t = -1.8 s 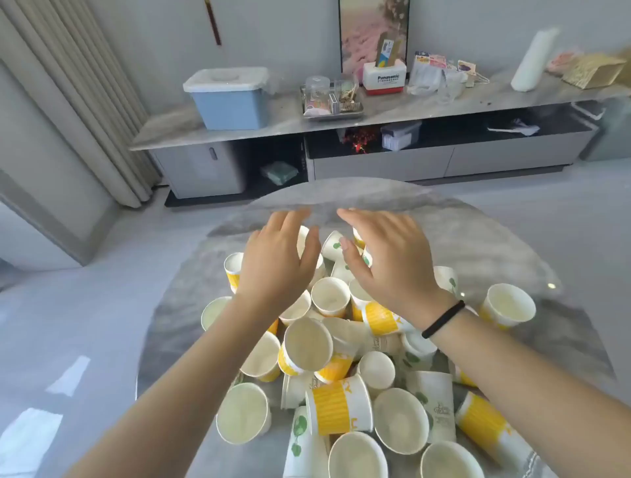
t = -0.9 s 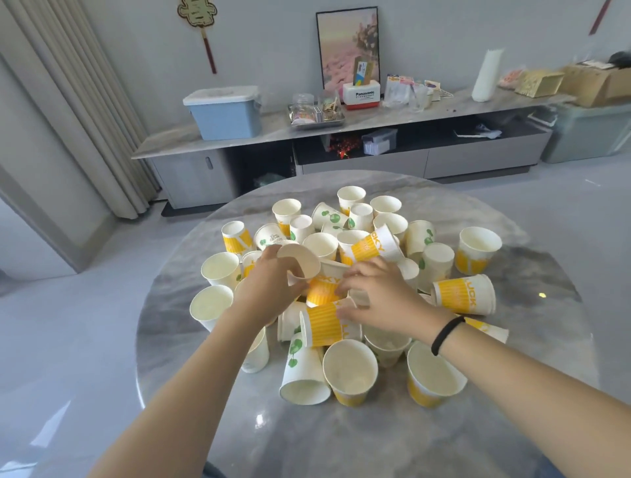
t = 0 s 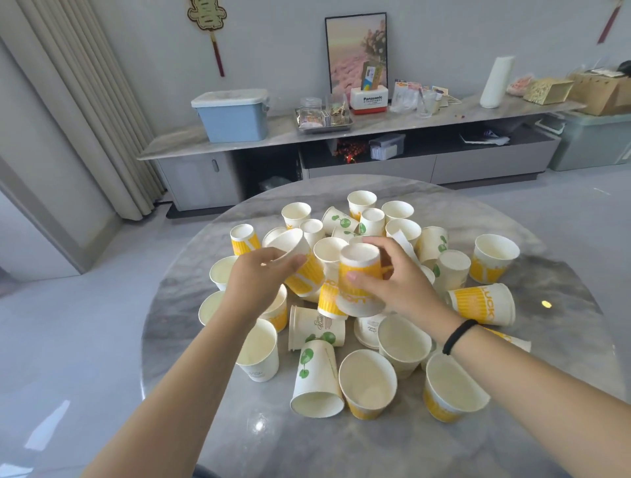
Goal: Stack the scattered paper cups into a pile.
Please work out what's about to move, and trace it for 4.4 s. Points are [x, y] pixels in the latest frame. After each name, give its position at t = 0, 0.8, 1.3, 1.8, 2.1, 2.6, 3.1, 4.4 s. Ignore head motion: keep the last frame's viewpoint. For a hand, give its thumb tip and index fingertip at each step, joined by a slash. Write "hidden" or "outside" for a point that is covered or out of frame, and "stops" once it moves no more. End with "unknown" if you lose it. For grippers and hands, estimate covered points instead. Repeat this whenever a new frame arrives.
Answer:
yellow and white paper cup: [360, 279] [384, 264] [418, 270] [428, 254] [455, 239] [448, 210] hidden hidden
yellow and white paper cup: [296, 263] [356, 255] hidden hidden hidden hidden hidden hidden
yellow and white paper cup: [333, 298] [333, 298] [344, 283] [401, 236] hidden hidden hidden hidden
yellow and white paper cup: [399, 246] [399, 246] [399, 246] [399, 246] [397, 249] [411, 246] [404, 251] [416, 294]
yellow and white paper cup: [481, 305] [481, 305] [481, 305] [481, 305] [481, 305] [481, 305] [481, 305] [486, 266]
left hand: [303, 252]/[299, 265] [347, 236]/[369, 251] [344, 266]/[342, 272] [389, 221]/[399, 239] [404, 262]/[379, 220] [430, 267]/[408, 231] [426, 272]/[396, 238] [437, 321]/[411, 268]
right hand: [345, 274]/[357, 239] [376, 276]/[386, 248] [414, 278]/[420, 251] [422, 261]/[423, 232] [442, 247]/[457, 227] [436, 214]/[479, 183] [432, 230]/[420, 206] [479, 249]/[474, 228]

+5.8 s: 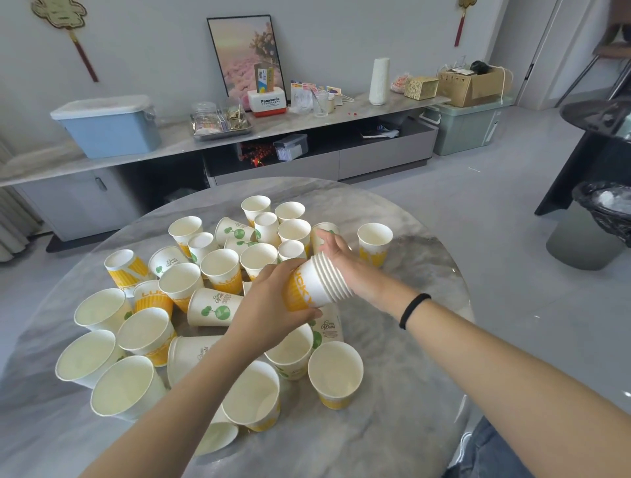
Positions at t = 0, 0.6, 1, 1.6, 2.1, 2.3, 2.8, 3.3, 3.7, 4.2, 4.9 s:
yellow and white paper cup: [309, 286] [370, 214] hidden hidden hidden hidden hidden hidden hidden hidden hidden
yellow and white paper cup: [259, 262] [259, 262] [259, 262] [268, 258] [368, 219] [369, 235] [366, 236] hidden hidden hidden hidden
yellow and white paper cup: [223, 271] [223, 271] [223, 271] [223, 271] [223, 271] [223, 271] [223, 271] [223, 271] [221, 269] [228, 207] [257, 201]
yellow and white paper cup: [294, 235] [294, 235] [294, 235] [294, 235] [294, 235] [294, 235] [294, 234] [293, 233] [301, 224] [287, 200] [289, 210]
left hand: [322, 312]/[307, 255] [364, 216]/[361, 201] [299, 217]/[311, 207] [273, 256]/[269, 258] [369, 216]/[368, 220] [371, 242]/[370, 247] [340, 219]/[346, 216] [262, 234]/[254, 222] [240, 275]/[227, 245] [241, 204]/[235, 182] [271, 208]/[257, 191]
right hand: [321, 232]/[310, 230] [354, 204]/[374, 168] [352, 241]/[365, 202] [356, 267]/[363, 217] [359, 258]/[380, 196] [370, 266]/[370, 209] [352, 242]/[352, 203] [286, 230]/[299, 212] [288, 221]/[304, 207] [271, 211]/[282, 191] [281, 224]/[288, 197]

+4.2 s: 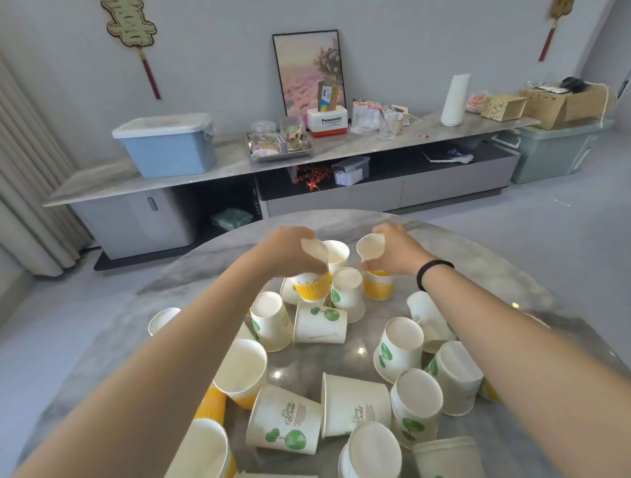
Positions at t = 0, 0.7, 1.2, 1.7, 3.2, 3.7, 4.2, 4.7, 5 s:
yellow and white paper cup: [312, 273] [336, 250] [335, 234] hidden hidden hidden hidden hidden hidden
yellow and white paper cup: [378, 281] [380, 282] [364, 251] [288, 319] [275, 381] [282, 437] [283, 460] [231, 404] [213, 360]
yellow and white paper cup: [334, 256] [330, 271] [346, 244] hidden hidden hidden hidden hidden hidden
yellow and white paper cup: [211, 402] [211, 402] [211, 402] [211, 402] [201, 379] [193, 448] [208, 430] hidden hidden
yellow and white paper cup: [204, 451] [204, 451] [204, 451] [204, 451] [204, 451] [204, 451] [211, 463] [192, 376] hidden
left hand: [326, 266]/[315, 232] [349, 259]/[329, 233] [337, 215]/[332, 211] [244, 302]/[252, 309] [209, 345]/[216, 339] [197, 463]/[191, 456] [211, 453]/[208, 442] [188, 365]/[204, 359] [153, 318]/[162, 319]
right hand: [356, 269]/[369, 241] [366, 285]/[373, 246] [338, 276]/[359, 205] [258, 349]/[282, 277] [240, 403]/[264, 321] [238, 460]/[272, 348] outside/[274, 363] [192, 436]/[231, 336] [186, 383]/[221, 308]

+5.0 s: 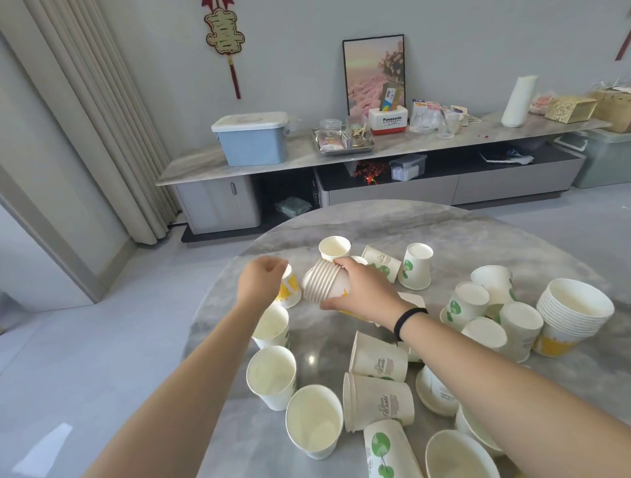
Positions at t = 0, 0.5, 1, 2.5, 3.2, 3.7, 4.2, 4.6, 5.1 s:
yellow and white paper cup: [557, 340] [557, 340] [557, 340] [557, 340] [557, 340] [557, 340] [571, 308] [398, 263] [242, 297]
yellow and white paper cup: [339, 288] [348, 279] [377, 282] [398, 263] [581, 277] hidden hidden hidden hidden
yellow and white paper cup: [287, 286] [286, 272] [324, 270] hidden hidden hidden hidden hidden hidden
yellow and white paper cup: [334, 249] [334, 249] [334, 249] [353, 234] hidden hidden hidden hidden hidden
left hand: [284, 262]/[286, 265] [297, 270]/[278, 249] [342, 255]/[337, 248] [341, 216]/[345, 230] [558, 202]/[547, 215] [576, 258]/[558, 261] [581, 231]/[570, 247] [397, 164]/[402, 186] [208, 233]/[237, 244]
right hand: [318, 304]/[334, 259] [328, 292]/[341, 253] [348, 299]/[360, 252] [373, 275]/[390, 238] [561, 255]/[592, 206] [594, 276]/[588, 262] outside/[587, 243] [435, 172]/[405, 197] [244, 231]/[241, 250]

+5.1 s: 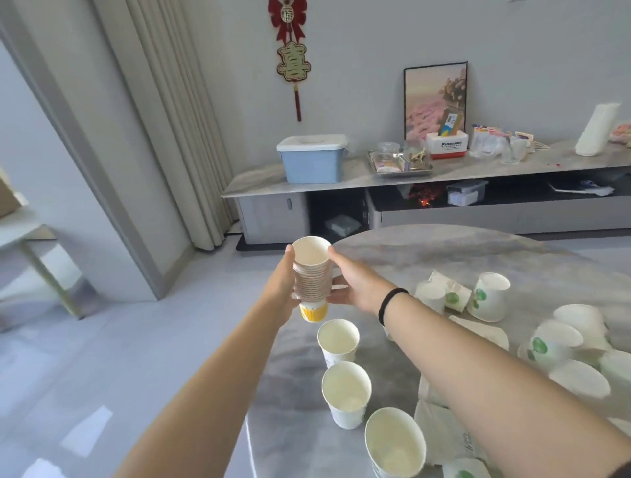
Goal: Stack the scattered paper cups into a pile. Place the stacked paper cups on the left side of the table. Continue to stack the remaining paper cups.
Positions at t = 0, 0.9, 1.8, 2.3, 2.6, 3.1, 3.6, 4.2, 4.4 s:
yellow and white paper cup: [314, 309] [313, 323] stops
white paper cup with green leaves: [338, 342] [338, 333] [350, 378] hidden hidden hidden hidden hidden hidden
white paper cup with green leaves: [347, 393] [347, 393] [351, 400] [354, 401] [344, 392] [360, 384] [366, 343] [362, 341] [370, 337]
white paper cup with green leaves: [395, 443] [395, 443] [395, 443] [394, 366] [361, 353] [359, 358] hidden hidden hidden
white paper cup with green leaves: [377, 315] [377, 315] [377, 315] [377, 315] [377, 315] [377, 315] [377, 315] [372, 304] [374, 308]
left hand: [291, 246]/[312, 258] [298, 320]/[307, 329] [356, 403]/[339, 347] [346, 420]/[336, 354] [366, 416]/[328, 345] [379, 393]/[353, 333] [388, 342]/[346, 308] [383, 341]/[344, 315] [395, 340]/[364, 316]
right hand: [323, 247]/[318, 264] [321, 332]/[337, 307] [383, 420]/[386, 387] [418, 335]/[413, 341] [388, 328]/[385, 336] [385, 339]/[392, 356] [392, 297]/[391, 311] [361, 291]/[377, 290] [366, 302]/[375, 297]

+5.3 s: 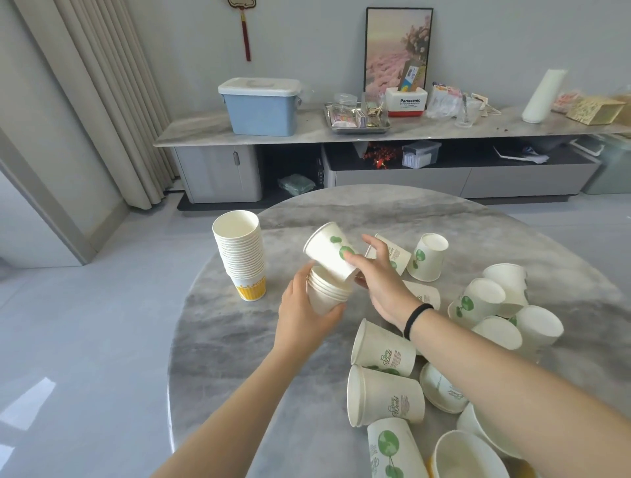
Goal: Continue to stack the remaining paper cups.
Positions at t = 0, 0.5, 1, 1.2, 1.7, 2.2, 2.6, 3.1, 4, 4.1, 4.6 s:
white paper cup with green leaves: [326, 293] [323, 295] [329, 333] [321, 343] [327, 329] [313, 338] [326, 336] [323, 339] [344, 356] [351, 356] [304, 322]
white paper cup with green leaves: [332, 251] [330, 279] hidden hidden hidden hidden hidden hidden hidden hidden hidden
white paper cup with green leaves: [384, 349] [384, 349] [383, 353] [363, 328] hidden hidden hidden hidden hidden hidden hidden
white paper cup with green print: [385, 396] [385, 396] [385, 396] [385, 396] [385, 396] [379, 395] [356, 301] hidden hidden hidden hidden
white paper cup with green leaves: [396, 449] [396, 449] [396, 449] [396, 449] [396, 449] [396, 449] [396, 449] [396, 449] [395, 309] [387, 299] [306, 294]
left hand: [347, 303]/[314, 263] [343, 313]/[306, 255] [342, 350]/[321, 289] [332, 361]/[310, 300] [342, 354]/[307, 272] [321, 360]/[309, 297] [337, 363]/[317, 285] [328, 371]/[319, 295] [344, 390]/[341, 316] [353, 389]/[348, 314] [320, 351]/[289, 289]
right hand: [341, 251]/[355, 236] [342, 266]/[324, 264] [361, 352]/[358, 336] [360, 322]/[375, 323] [353, 304]/[339, 309] [347, 409]/[346, 351] [362, 284]/[378, 264] [360, 465]/[351, 391] [425, 290]/[392, 300] [421, 283]/[386, 292] [322, 274]/[312, 277]

